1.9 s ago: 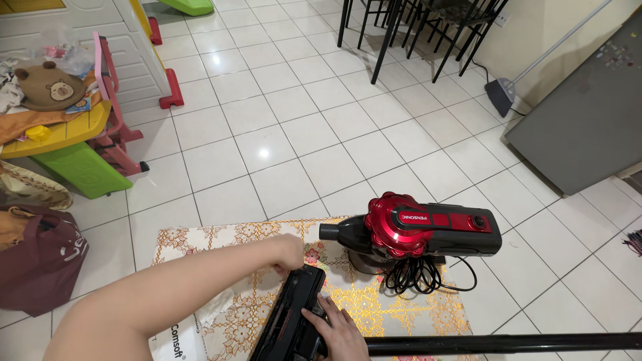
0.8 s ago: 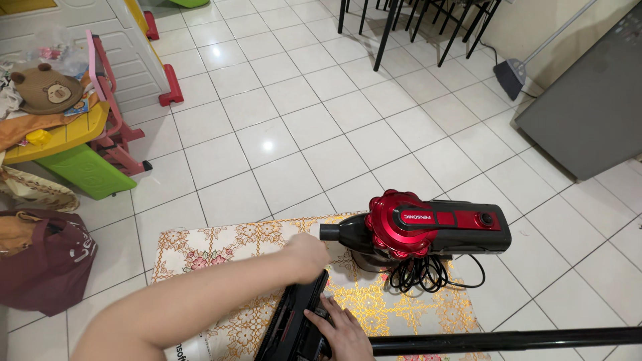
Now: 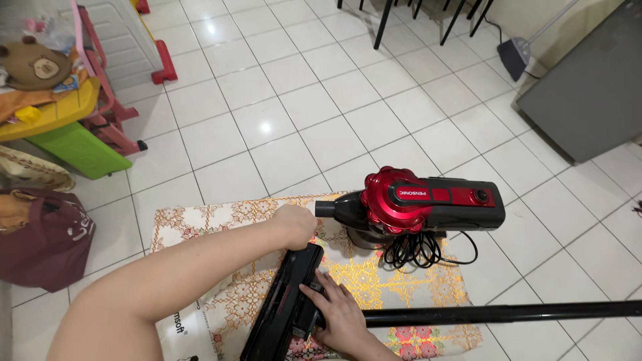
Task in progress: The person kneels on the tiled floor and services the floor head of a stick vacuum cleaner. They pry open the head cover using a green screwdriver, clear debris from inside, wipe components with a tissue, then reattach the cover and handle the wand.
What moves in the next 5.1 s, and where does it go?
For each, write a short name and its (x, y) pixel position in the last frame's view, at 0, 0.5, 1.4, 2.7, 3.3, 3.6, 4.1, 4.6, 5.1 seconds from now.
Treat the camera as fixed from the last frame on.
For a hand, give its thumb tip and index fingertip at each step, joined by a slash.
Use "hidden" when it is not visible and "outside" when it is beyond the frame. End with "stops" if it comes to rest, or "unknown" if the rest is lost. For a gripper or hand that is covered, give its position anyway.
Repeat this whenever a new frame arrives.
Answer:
green-handled screwdriver: hidden hidden hidden hidden (301, 259) (306, 263) (304, 231) hidden hidden
black vacuum floor head with wand: (285, 304) (286, 310) (290, 310) (295, 317) (297, 312) (296, 314) (294, 281) (288, 291) (287, 291)
left hand: (297, 239)/(298, 237) (302, 239)/(303, 238) (299, 247)/(287, 242) (298, 258)/(296, 258) (305, 253)/(296, 271) (294, 280)/(294, 261) (304, 235)/(294, 232) (310, 234)/(310, 234) (301, 227)/(301, 233)
right hand: (319, 335)/(303, 285) (322, 339)/(304, 287) (327, 338)/(307, 290) (330, 344)/(311, 294) (333, 341)/(313, 292) (330, 342)/(313, 291) (324, 312)/(312, 263) (321, 317)/(308, 272) (321, 316)/(307, 271)

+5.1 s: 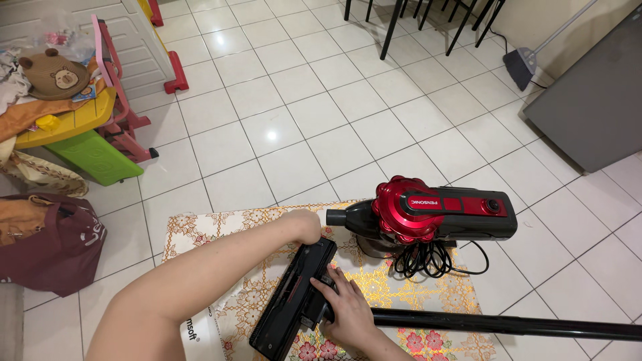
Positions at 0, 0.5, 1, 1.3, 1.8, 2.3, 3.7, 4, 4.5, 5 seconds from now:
green-handled screwdriver: hidden hidden hidden hidden hidden (309, 247) (239, 239) (266, 285) (267, 296) (267, 296)
black vacuum floor head with wand: (294, 299) (294, 298) (296, 300) (295, 301) (293, 309) (295, 298) (302, 295) (307, 292) (305, 293) (302, 294)
left hand: (308, 235)/(308, 241) (305, 242)/(298, 239) (309, 241)/(310, 241) (307, 244)/(309, 241) (322, 265)/(323, 262) (315, 247)/(298, 257) (232, 235)/(230, 237) (264, 292)/(259, 294) (258, 259)/(256, 258) (249, 249)/(249, 247)

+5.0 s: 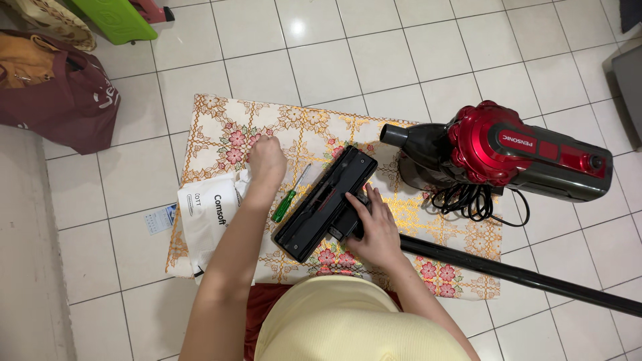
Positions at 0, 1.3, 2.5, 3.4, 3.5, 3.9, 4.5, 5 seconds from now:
left hand: (276, 149)/(276, 147) (296, 198)/(294, 185) (334, 195)/(338, 192) (330, 188)/(329, 181) (329, 186)/(328, 179) (332, 189)/(336, 181) (334, 186)/(335, 178) (335, 184)/(339, 176)
right hand: (351, 240)/(350, 194) (355, 188)/(354, 183) (340, 193)/(340, 172) (352, 186)/(347, 172) (353, 190)/(347, 177) (351, 194)/(348, 185) stops

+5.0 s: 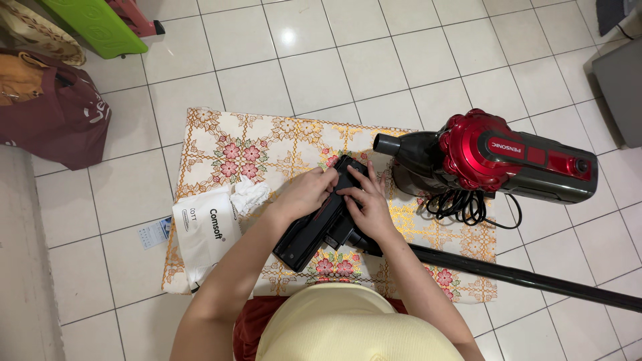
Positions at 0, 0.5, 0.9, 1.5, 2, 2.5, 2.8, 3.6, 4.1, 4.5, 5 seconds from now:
green-handled screwdriver: hidden (288, 201) (287, 198) (311, 170) (311, 169) (313, 172) (314, 175) (316, 176) (316, 175) (324, 184) (312, 179)
left hand: (329, 191)/(332, 183) (287, 203)/(282, 192) (281, 205)/(279, 198) (312, 166)/(302, 150) (312, 165)/(302, 150) (317, 174)/(313, 152) (316, 169)/(320, 149) (314, 165)/(311, 152) (315, 163)/(312, 149) (309, 177)/(323, 162) (298, 165)/(304, 159)

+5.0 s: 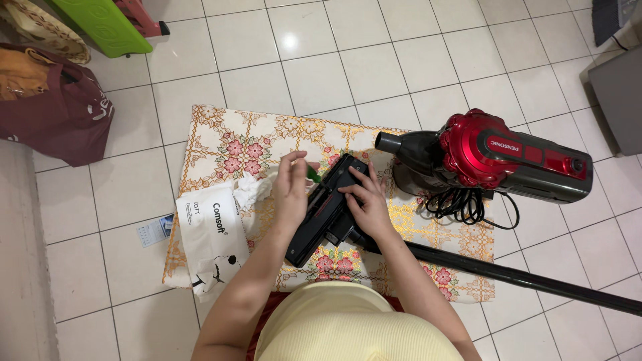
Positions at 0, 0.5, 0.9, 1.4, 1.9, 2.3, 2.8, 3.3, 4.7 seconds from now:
left hand: (300, 162)/(306, 156) (311, 170)/(306, 143) (318, 177)/(334, 159) (328, 174)/(319, 160) (307, 165)/(308, 149) (317, 172)/(323, 154) (319, 171)/(311, 155) (328, 195)/(327, 189) (318, 201)/(318, 194)
right hand: (347, 196)/(341, 192) (347, 196)/(341, 192) (337, 183)/(336, 164) (320, 179)/(328, 171) (364, 223)/(372, 203) (351, 230)/(360, 202) (352, 231)/(359, 203) (350, 232)/(358, 203) (363, 197)/(351, 178)

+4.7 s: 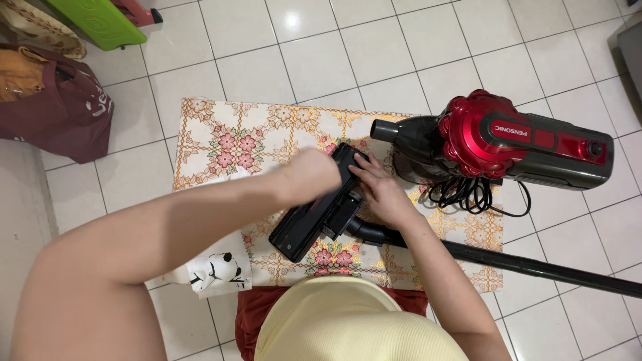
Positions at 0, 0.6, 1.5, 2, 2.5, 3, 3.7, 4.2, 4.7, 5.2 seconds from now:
left hand: (316, 192)/(316, 184) (314, 188)/(311, 188) (323, 185)/(315, 177) (317, 193)/(315, 193) (309, 174)/(299, 173) (308, 174)/(302, 175) (307, 177)/(302, 177) (314, 194)/(312, 194) (307, 177)/(299, 186) (308, 176)/(306, 172)

